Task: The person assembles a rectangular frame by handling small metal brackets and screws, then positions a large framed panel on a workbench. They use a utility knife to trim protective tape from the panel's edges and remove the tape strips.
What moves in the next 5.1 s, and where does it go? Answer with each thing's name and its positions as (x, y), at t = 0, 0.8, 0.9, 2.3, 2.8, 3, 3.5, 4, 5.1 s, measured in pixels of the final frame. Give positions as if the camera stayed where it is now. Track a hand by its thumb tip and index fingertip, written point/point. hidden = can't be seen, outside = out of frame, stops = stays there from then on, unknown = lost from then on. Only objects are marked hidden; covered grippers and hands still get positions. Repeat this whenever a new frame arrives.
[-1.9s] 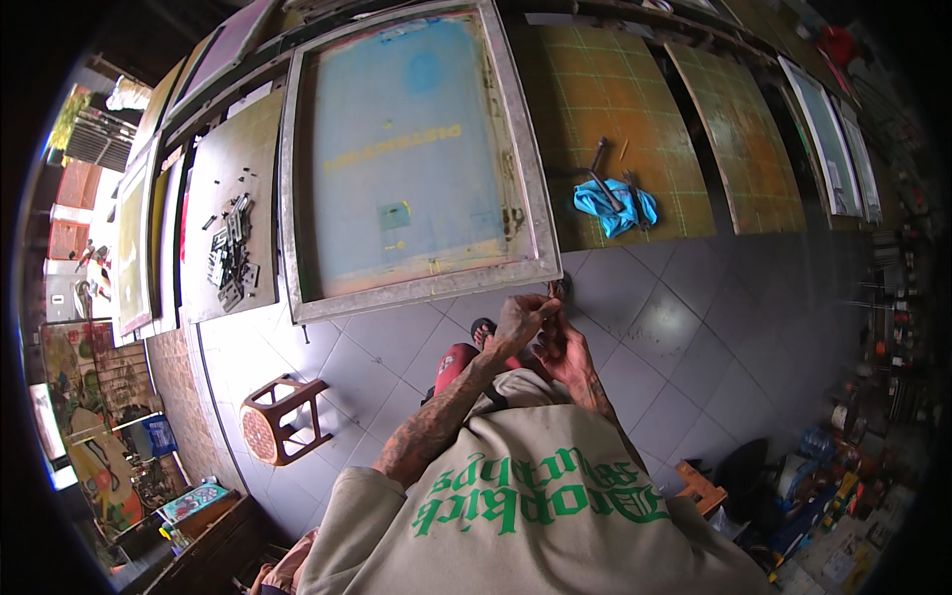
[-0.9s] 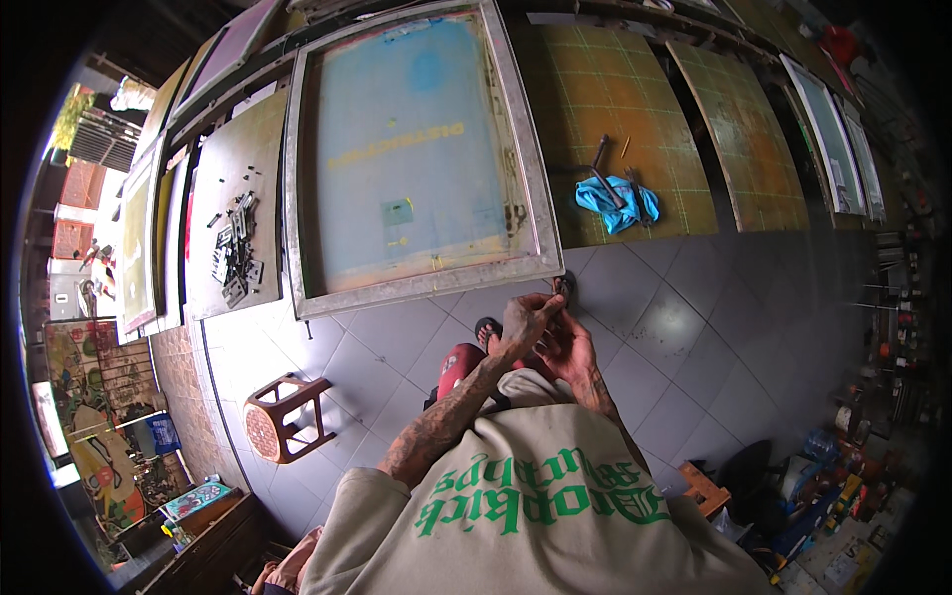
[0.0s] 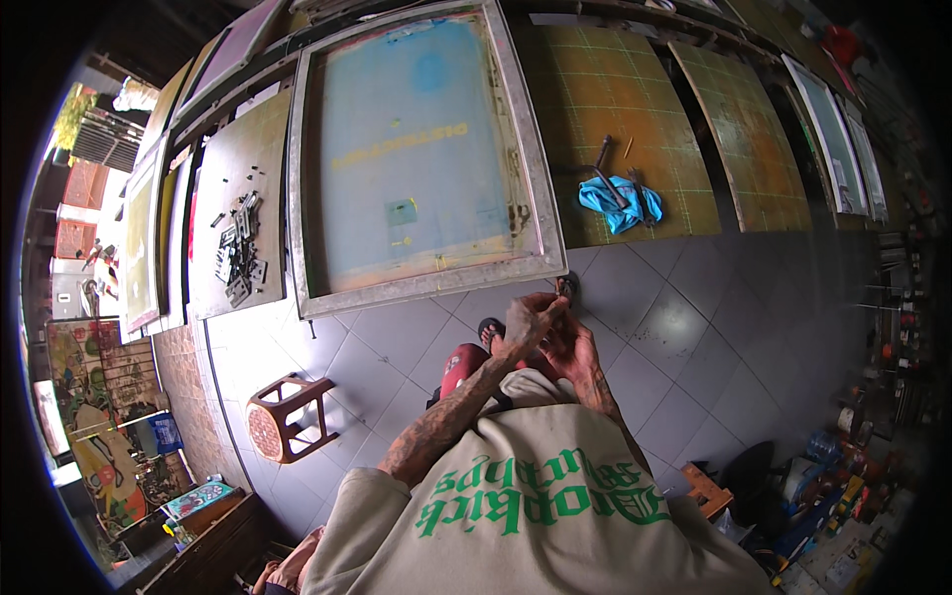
dark metal bolt: (561, 289) (559, 289) (560, 289) (496, 332) (252, 285) (233, 264) hidden hidden hidden
left hand: (562, 297)/(560, 299) (565, 296)/(560, 305) (567, 297)/(561, 307) (500, 350)/(496, 354) (257, 283)/(266, 285) (230, 265)/(217, 274) (315, 322)/(309, 325) (317, 322)/(319, 324) (326, 328)/(339, 334)
right hand: (572, 308)/(555, 304) (568, 308)/(552, 307) (571, 309)/(554, 308) (574, 349)/(572, 347) (588, 375)/(594, 375) (583, 373)/(590, 372) (640, 284)/(638, 280) (646, 190)/(652, 191) (341, 341)/(333, 347)

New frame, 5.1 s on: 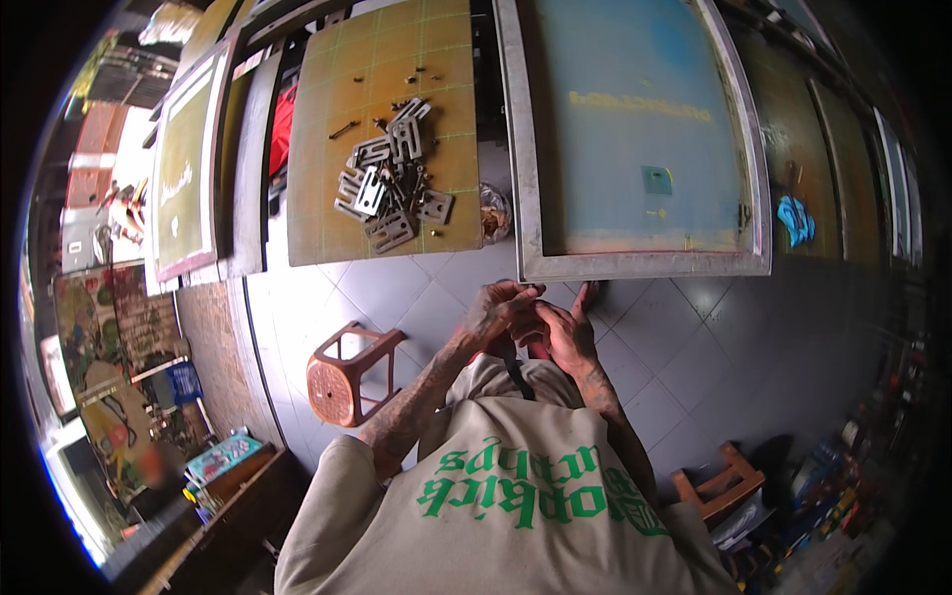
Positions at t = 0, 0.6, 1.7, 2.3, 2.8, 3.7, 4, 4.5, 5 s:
right hand: (539, 305)/(523, 311) (550, 303)/(531, 299) (547, 297)/(536, 292) (551, 298)/(536, 294) (549, 301)/(535, 296) (547, 298)/(536, 293) (546, 299)/(529, 296) (547, 299)/(535, 289) (549, 292)/(537, 293)

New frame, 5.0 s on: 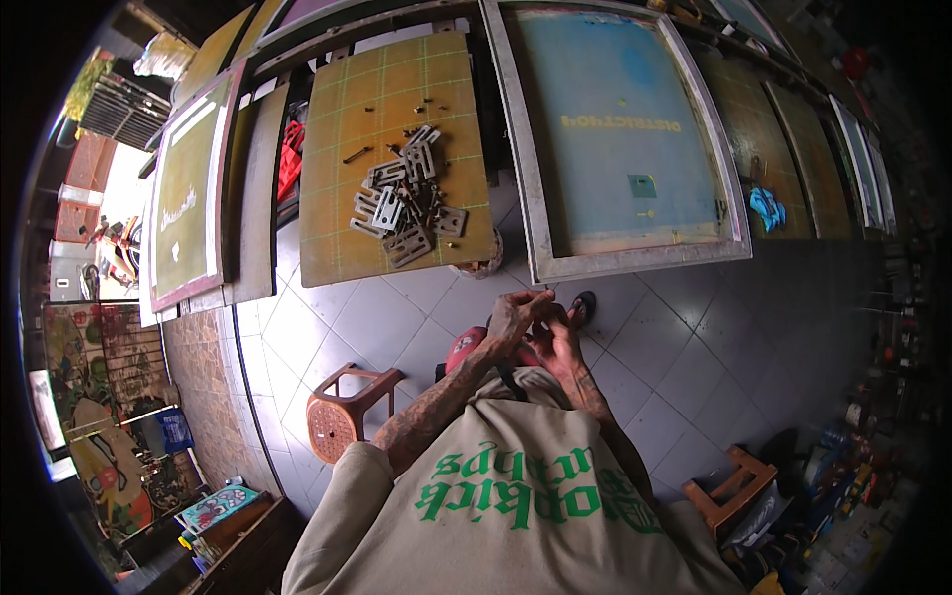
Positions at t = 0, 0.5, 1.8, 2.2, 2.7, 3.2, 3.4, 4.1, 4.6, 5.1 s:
dark metal bolt: (546, 290) (545, 291) (546, 292) (537, 292) (529, 300) (537, 295) (533, 294) (541, 291) stops
Y-shaped socket wrench: (759, 184) (759, 184) (759, 184) (759, 184) (750, 184) (788, 186) (771, 242) (571, 349) (571, 351) (581, 354)
left hand: (549, 294)/(548, 305) (549, 294)/(551, 302) (548, 296)/(548, 306) (542, 294)/(542, 298) (533, 303)/(533, 313) (540, 300)/(542, 307) (533, 298)/(538, 307) (528, 296)/(544, 294) (522, 290)/(541, 293) (529, 298)/(549, 294)
right hand: (555, 301)/(544, 303) (559, 304)/(542, 304) (549, 309)/(540, 317) (581, 332)/(572, 340) (744, 186)/(747, 184) (778, 185)/(777, 180) (771, 235)/(754, 225) (570, 342)/(577, 328) (567, 342)/(552, 331) (572, 343)/(567, 369)

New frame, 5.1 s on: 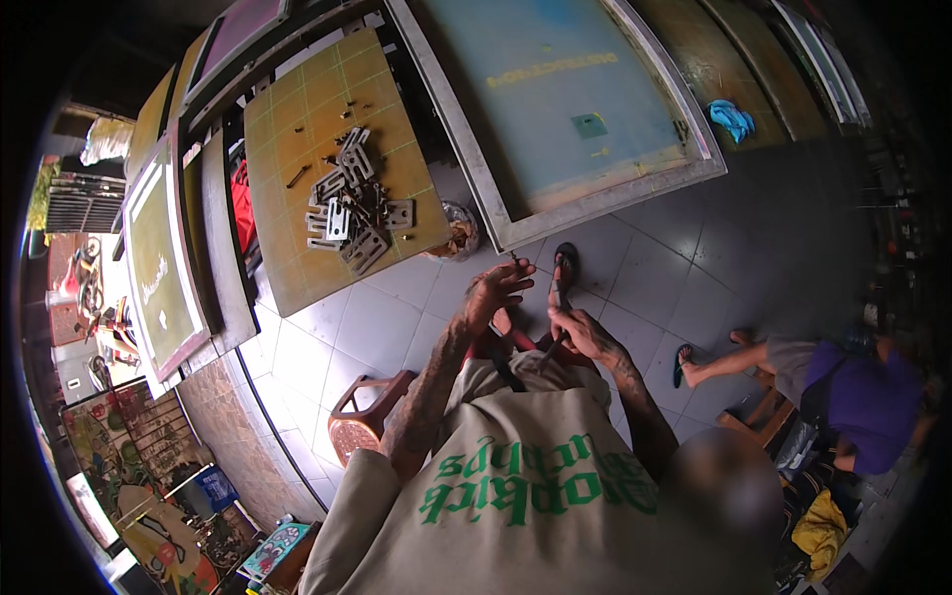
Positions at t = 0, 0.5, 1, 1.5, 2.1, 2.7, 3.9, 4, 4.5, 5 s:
Y-shaped socket wrench: (564, 315) (537, 313) (531, 309) stops
left hand: (496, 271)/(522, 261) (498, 274)/(524, 261) (524, 287)/(527, 288) (527, 284)/(528, 280) (526, 271)/(523, 274) (528, 272)/(509, 256) stops
right hand: (556, 305)/(559, 332) (532, 311)/(522, 312) (528, 313)/(516, 311) (534, 312)/(526, 315) (531, 302)/(530, 313) (530, 298)/(520, 298) (532, 296)/(527, 297) (528, 289)/(521, 290) (527, 289)/(519, 288) (533, 299)/(522, 294)

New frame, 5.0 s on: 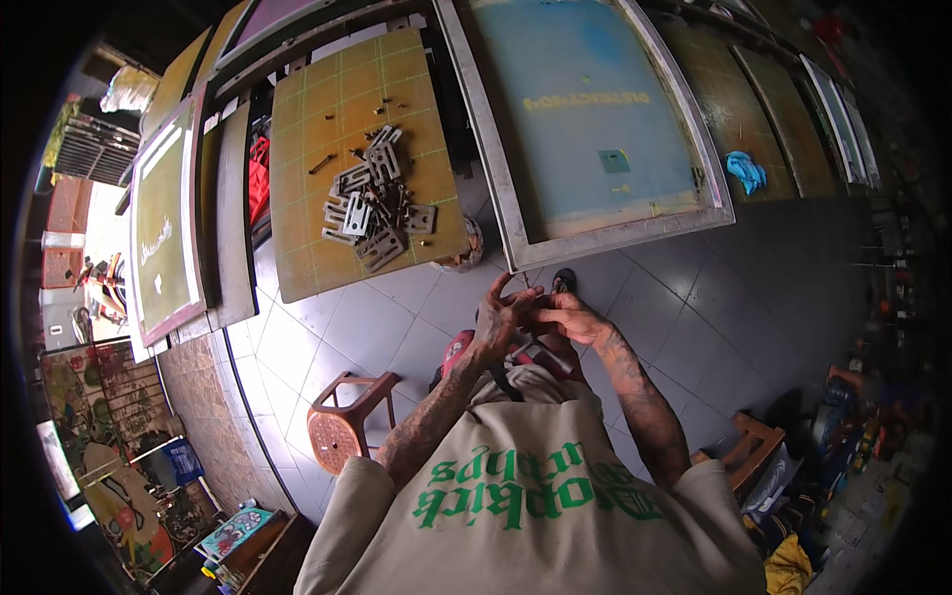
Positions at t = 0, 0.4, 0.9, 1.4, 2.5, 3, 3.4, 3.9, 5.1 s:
left hand: (532, 292)/(516, 273) (532, 296)/(508, 273) (533, 299)/(512, 274) (534, 299)/(517, 277) (530, 293)/(516, 276) (532, 297)/(521, 278) (541, 297)/(523, 281) (538, 299)/(525, 282) (533, 298)/(519, 293)

